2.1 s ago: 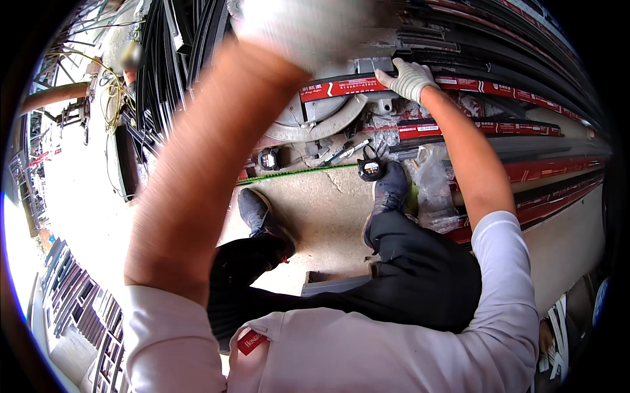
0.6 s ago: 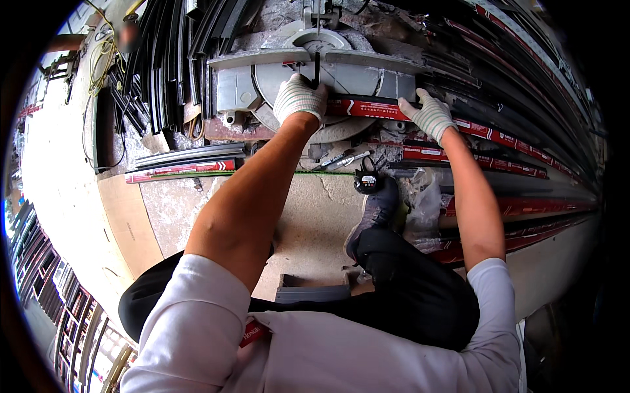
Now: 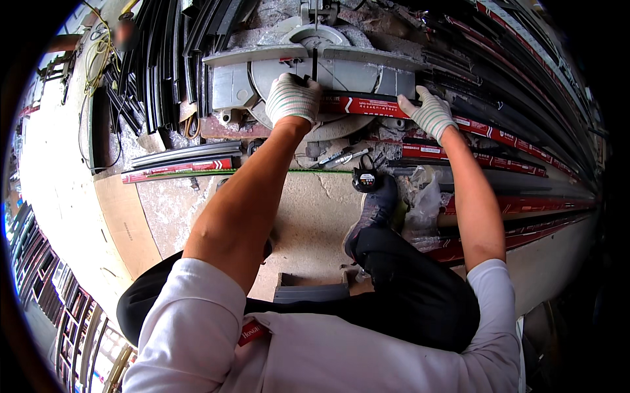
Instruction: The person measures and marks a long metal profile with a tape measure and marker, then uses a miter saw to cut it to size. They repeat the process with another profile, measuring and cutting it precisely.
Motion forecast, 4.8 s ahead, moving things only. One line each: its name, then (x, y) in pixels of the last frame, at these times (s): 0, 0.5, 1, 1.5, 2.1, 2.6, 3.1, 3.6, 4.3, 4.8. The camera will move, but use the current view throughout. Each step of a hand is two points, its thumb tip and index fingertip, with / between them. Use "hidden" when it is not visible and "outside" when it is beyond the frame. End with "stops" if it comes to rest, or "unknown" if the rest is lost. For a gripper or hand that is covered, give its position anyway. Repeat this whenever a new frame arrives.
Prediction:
long black metal profile with red film: (458, 124) (458, 124) (458, 123) (460, 123) (473, 129) (471, 126) (463, 124) (461, 123) (470, 126) (397, 110)
small black profile offcut: (299, 80) (281, 61) (283, 64) hidden hidden hidden hidden hidden hidden hidden
left hand: (310, 82)/(301, 87) (290, 68)/(270, 58) (294, 64)/(279, 63) (169, 90)/(169, 94) unknown
right hand: (398, 100)/(419, 87) (397, 99)/(418, 87) (399, 100)/(419, 88) (395, 100)/(415, 92) (395, 101)/(414, 95) (397, 101)/(416, 96) (399, 101)/(418, 91) (404, 123)/(412, 80) (423, 121)/(416, 82) (343, 114)/(332, 75)

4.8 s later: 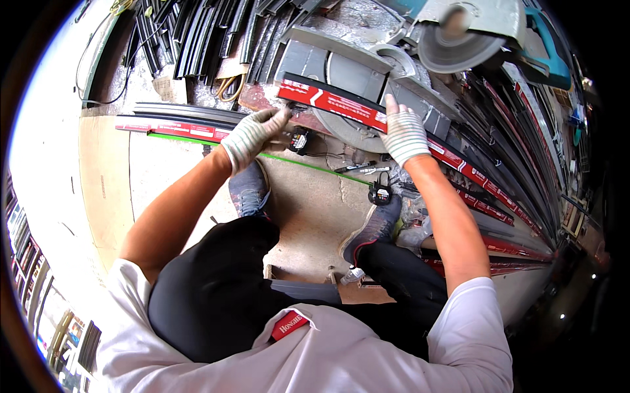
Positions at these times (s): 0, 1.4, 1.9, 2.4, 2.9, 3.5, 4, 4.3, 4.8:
long black metal profile with red film: (433, 147) (387, 119) (382, 116) (362, 107) (339, 96) (342, 94) (391, 116) (394, 121) (398, 126)
black tape measure with green blade: (380, 194) (374, 195) (384, 202) (409, 187) (443, 165) (447, 155) (440, 149) (438, 149) (434, 147)
left hand: (287, 111)/(293, 120) (184, 61)/(188, 66) (187, 61)/(193, 66) (222, 76)/(217, 78) (268, 100)/(272, 71) (264, 87)/(273, 63) (255, 86)/(267, 61) (254, 85)/(267, 61) (245, 76)/(253, 63)
right hand: (384, 132)/(391, 96) (365, 205)/(376, 179) (376, 206)/(379, 186) (402, 185)/(403, 176) (437, 163)/(437, 158) (442, 153)/(441, 148) (434, 145)/(436, 141) (432, 144)/(434, 141) (429, 143)/(431, 138)

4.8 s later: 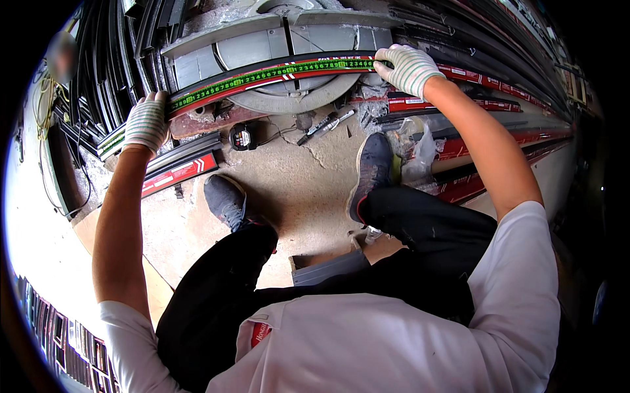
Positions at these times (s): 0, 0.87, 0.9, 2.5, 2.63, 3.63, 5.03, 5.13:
long black metal profile with red film: (335, 65) (316, 67) (316, 67) (329, 61) stops
black tape measure with green blade: (386, 66) (359, 65) (359, 66) (352, 64) (352, 63) (356, 63) (357, 87) (361, 87)
left hand: (166, 114)/(164, 99) (148, 128)/(145, 106) (148, 128)/(145, 106) (303, 103)/(294, 64) (306, 103)/(297, 64) stops
right hand: (377, 64)/(379, 58) (351, 63)/(355, 58) (351, 63)/(355, 58) (346, 62)/(351, 59) (347, 62)/(352, 59) (348, 62)/(353, 53) (309, 124)/(315, 128) (312, 124)/(319, 127)

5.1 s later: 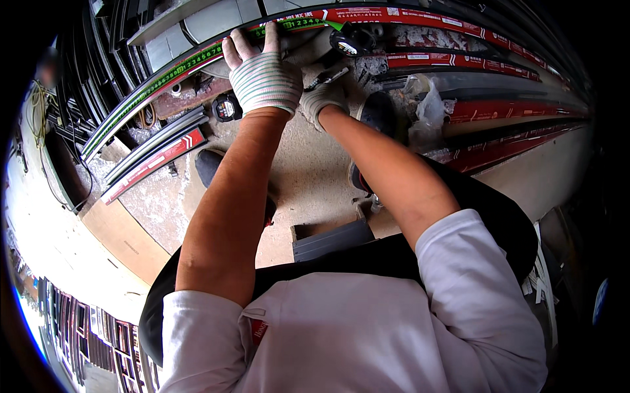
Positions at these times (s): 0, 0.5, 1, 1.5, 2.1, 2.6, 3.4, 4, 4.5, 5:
black tape measure with green blade: (349, 41) (353, 42) (350, 43) (350, 42) (343, 35) (305, 24) (289, 28) (288, 29) (260, 34) (260, 35)
white marker pen: (335, 77) (341, 74) (338, 90) (328, 60) (296, 33) outside outside outside stops
right hand: (308, 87)/(316, 89) (329, 72)/(335, 74) (337, 76)/(343, 81) (351, 50)/(349, 54) (306, 32)/(312, 33) (315, 1)/(312, 12) (275, 9)/(276, 2) (275, 10)/(275, 4) (273, 13)/(274, 7) (271, 14)/(273, 9)

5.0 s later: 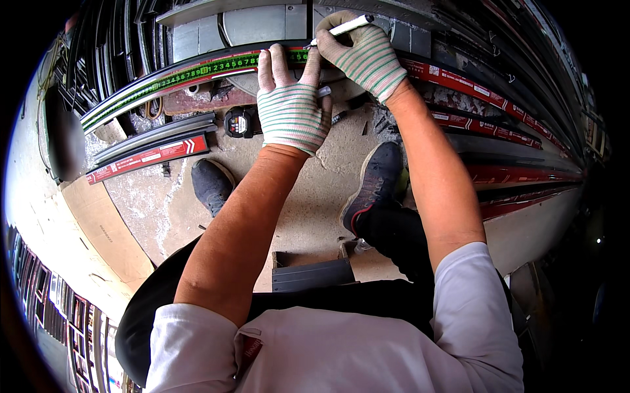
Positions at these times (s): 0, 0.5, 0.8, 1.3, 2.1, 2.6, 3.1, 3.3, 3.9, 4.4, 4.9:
black tape measure with green blade: (299, 57) (299, 57) (299, 57) hidden hidden hidden hidden (299, 56) (299, 57) (319, 57) (340, 58)
white marker pen: (341, 29) (340, 29) (340, 30) (340, 30) (338, 30) (339, 29) (338, 30) (339, 29) (338, 29) (343, 30) (380, 63)

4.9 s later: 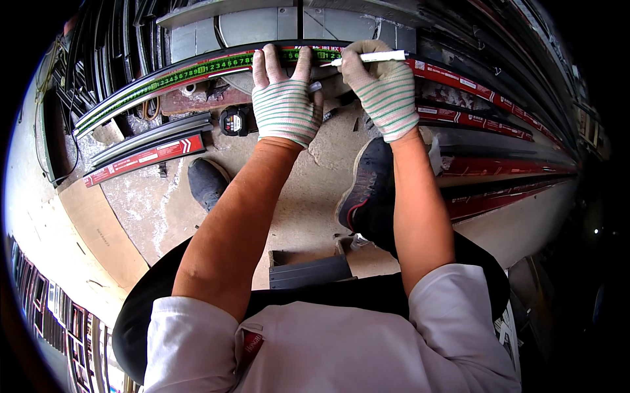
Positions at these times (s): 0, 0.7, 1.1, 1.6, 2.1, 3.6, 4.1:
black tape measure with green blade: (330, 56) (383, 82) (386, 84) (378, 87) (378, 87) (373, 83) (373, 82)
white marker pen: (366, 58) (340, 76) (346, 75) (343, 136) (344, 128) stops
right hand: (343, 56)/(342, 54) (316, 80)/(320, 81) (327, 71)/(326, 72) (332, 128)/(335, 136) (370, 104)/(411, 91) (360, 56)/(367, 55) (361, 55)/(367, 56)

